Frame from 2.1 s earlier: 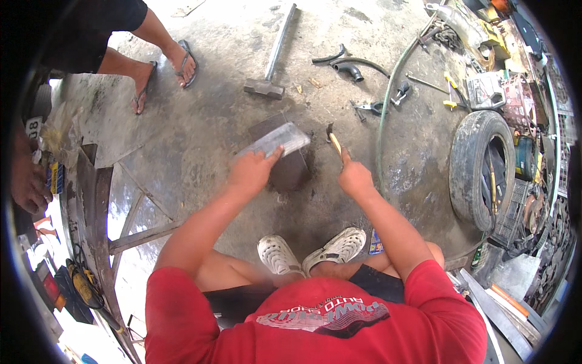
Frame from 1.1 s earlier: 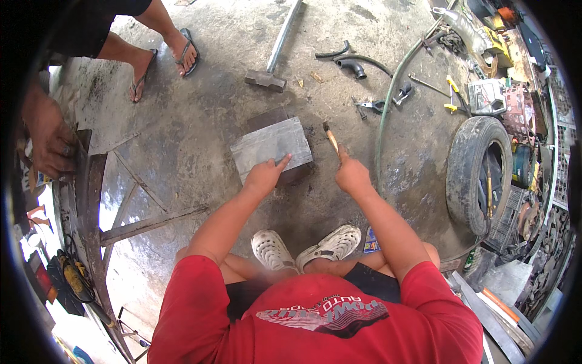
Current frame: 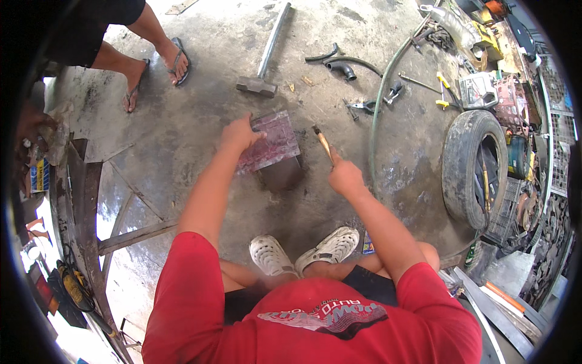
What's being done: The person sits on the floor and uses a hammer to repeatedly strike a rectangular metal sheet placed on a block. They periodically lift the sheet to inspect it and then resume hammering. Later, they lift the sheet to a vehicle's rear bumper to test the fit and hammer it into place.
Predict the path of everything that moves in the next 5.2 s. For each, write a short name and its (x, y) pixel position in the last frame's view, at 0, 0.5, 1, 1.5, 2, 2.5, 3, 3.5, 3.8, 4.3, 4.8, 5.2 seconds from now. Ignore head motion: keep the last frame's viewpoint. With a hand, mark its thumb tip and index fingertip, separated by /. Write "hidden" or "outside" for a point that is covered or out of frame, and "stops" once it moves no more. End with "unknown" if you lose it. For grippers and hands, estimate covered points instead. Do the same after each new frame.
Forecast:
left hand: (262, 136)/(249, 115) (270, 140)/(251, 113) (291, 165)/(280, 129) (290, 162)/(281, 128) unknown

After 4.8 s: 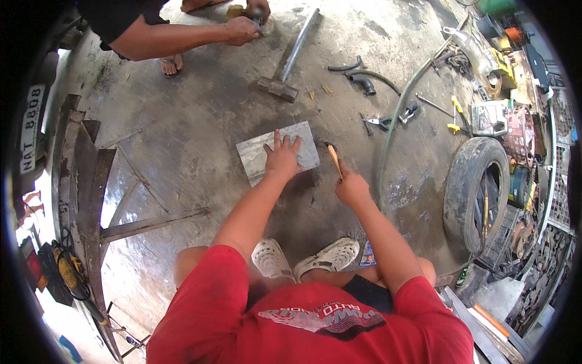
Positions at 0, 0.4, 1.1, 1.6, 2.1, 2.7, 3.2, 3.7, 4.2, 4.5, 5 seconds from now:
claw hammer with wooden handle: (335, 158) (335, 158) (336, 158) (340, 161) (340, 159) (336, 155) (320, 150) (353, 141) (355, 131) (337, 123) (353, 156)
left hand: (301, 169)/(298, 137) (302, 170)/(298, 137) (300, 169)/(292, 132) (299, 170)/(290, 131) (299, 171)/(288, 131) (299, 172)/(283, 129) stops
right hand: (342, 182)/(343, 158) (342, 182)/(343, 158) (342, 181)/(345, 160) (342, 183)/(348, 170) (343, 183)/(349, 171) (334, 175)/(340, 170) (323, 168)/(329, 164) (334, 158)/(341, 152) (336, 152)/(340, 148) (329, 149)/(337, 151) (335, 172)/(342, 169)

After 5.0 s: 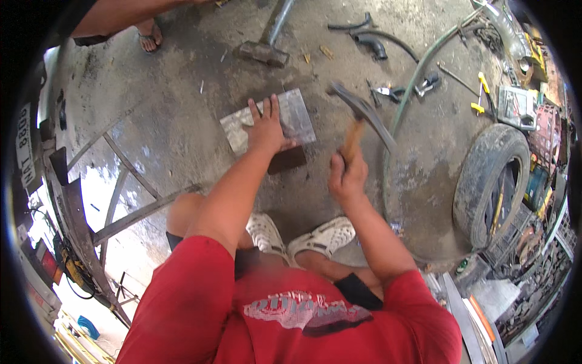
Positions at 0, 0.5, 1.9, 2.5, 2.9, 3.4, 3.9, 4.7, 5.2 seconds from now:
claw hammer with wooden handle: (353, 136) (349, 165) (347, 148) (318, 125) (331, 114) (317, 114) (321, 128) (329, 154) (330, 163)
right hand: (330, 154)/(338, 150) (323, 158)/(331, 156) (325, 161)/(333, 159) (312, 151)/(321, 151) (311, 131)/(322, 132) (309, 138)/(320, 138) (311, 145)/(320, 147) (314, 164)/(324, 166) (316, 173)/(325, 174)

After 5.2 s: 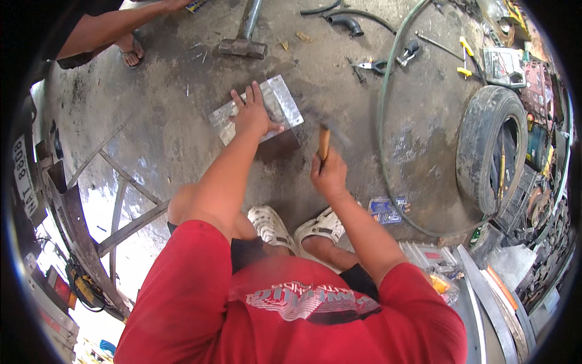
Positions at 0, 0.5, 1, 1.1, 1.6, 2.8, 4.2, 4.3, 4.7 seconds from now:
claw hammer with wooden handle: (324, 144) (325, 152) (337, 132) (335, 122) (337, 116) (313, 88) (356, 88) (329, 110) (321, 111)
left hand: (279, 129)/(252, 81) (280, 130)/(253, 83) (281, 131)/(255, 82) (279, 130)/(253, 82) (229, 134)/(224, 113) (243, 152)/(261, 133) (241, 154)/(259, 133) (244, 154)/(263, 133) (245, 154)/(263, 134)
right hand: (311, 156)/(321, 156) (315, 167)/(324, 166) (328, 151)/(337, 149) (336, 147)/(344, 146) (343, 141)/(347, 133) (302, 122)/(315, 116) (316, 114)/(324, 114) (311, 127)/(319, 127) (307, 129)/(316, 129)

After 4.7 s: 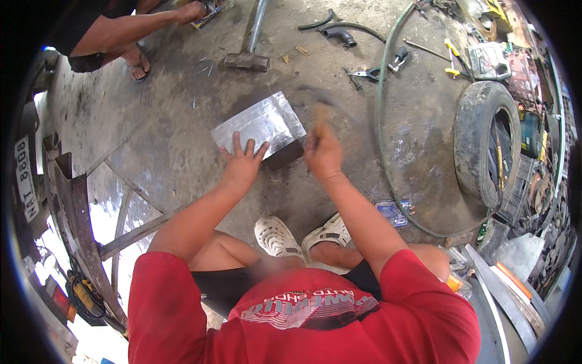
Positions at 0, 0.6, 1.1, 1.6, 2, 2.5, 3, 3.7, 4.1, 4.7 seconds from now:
claw hammer with wooden handle: (321, 117) (325, 101) (339, 125) (315, 140) (318, 146) (320, 135) (348, 125) (322, 110) (315, 114) (298, 101)
right hand: (309, 135)/(318, 136) (309, 126)/(318, 128) (314, 137)/(322, 138) (312, 153)/(321, 155) (313, 159)/(322, 161) (314, 156)/(323, 156) (324, 149)/(333, 151) (306, 137)/(315, 137) (298, 134)/(308, 134) (290, 125)/(300, 125)

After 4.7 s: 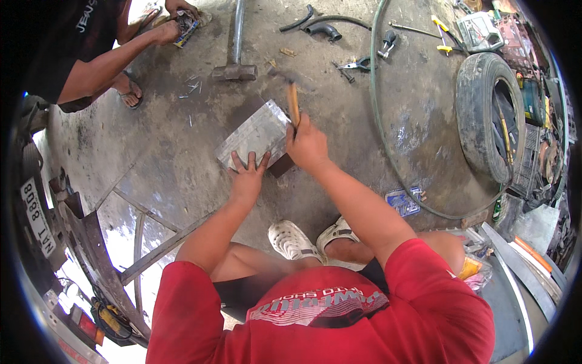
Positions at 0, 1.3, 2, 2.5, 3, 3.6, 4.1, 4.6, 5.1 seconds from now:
rectangular metal sheet: (257, 138) (240, 154) (241, 160) (241, 164) (240, 165) (239, 165) (242, 164) (239, 162) (238, 160)
claw hammer with wooden handle: (294, 104) (296, 128) (270, 146) (265, 155) (268, 142) (261, 124) (256, 122) (274, 142) (283, 150)
left hand: (251, 177)/(267, 153) (233, 191)/(247, 169) unknown
right hand: (289, 129)/(299, 127) (300, 153)/(310, 151) (288, 161)/(294, 154) (285, 161)/(288, 157) (290, 155)/(293, 150) (278, 146)/(284, 138) (276, 139)/(280, 131) (295, 156)/(300, 150) (301, 158)/(304, 152)

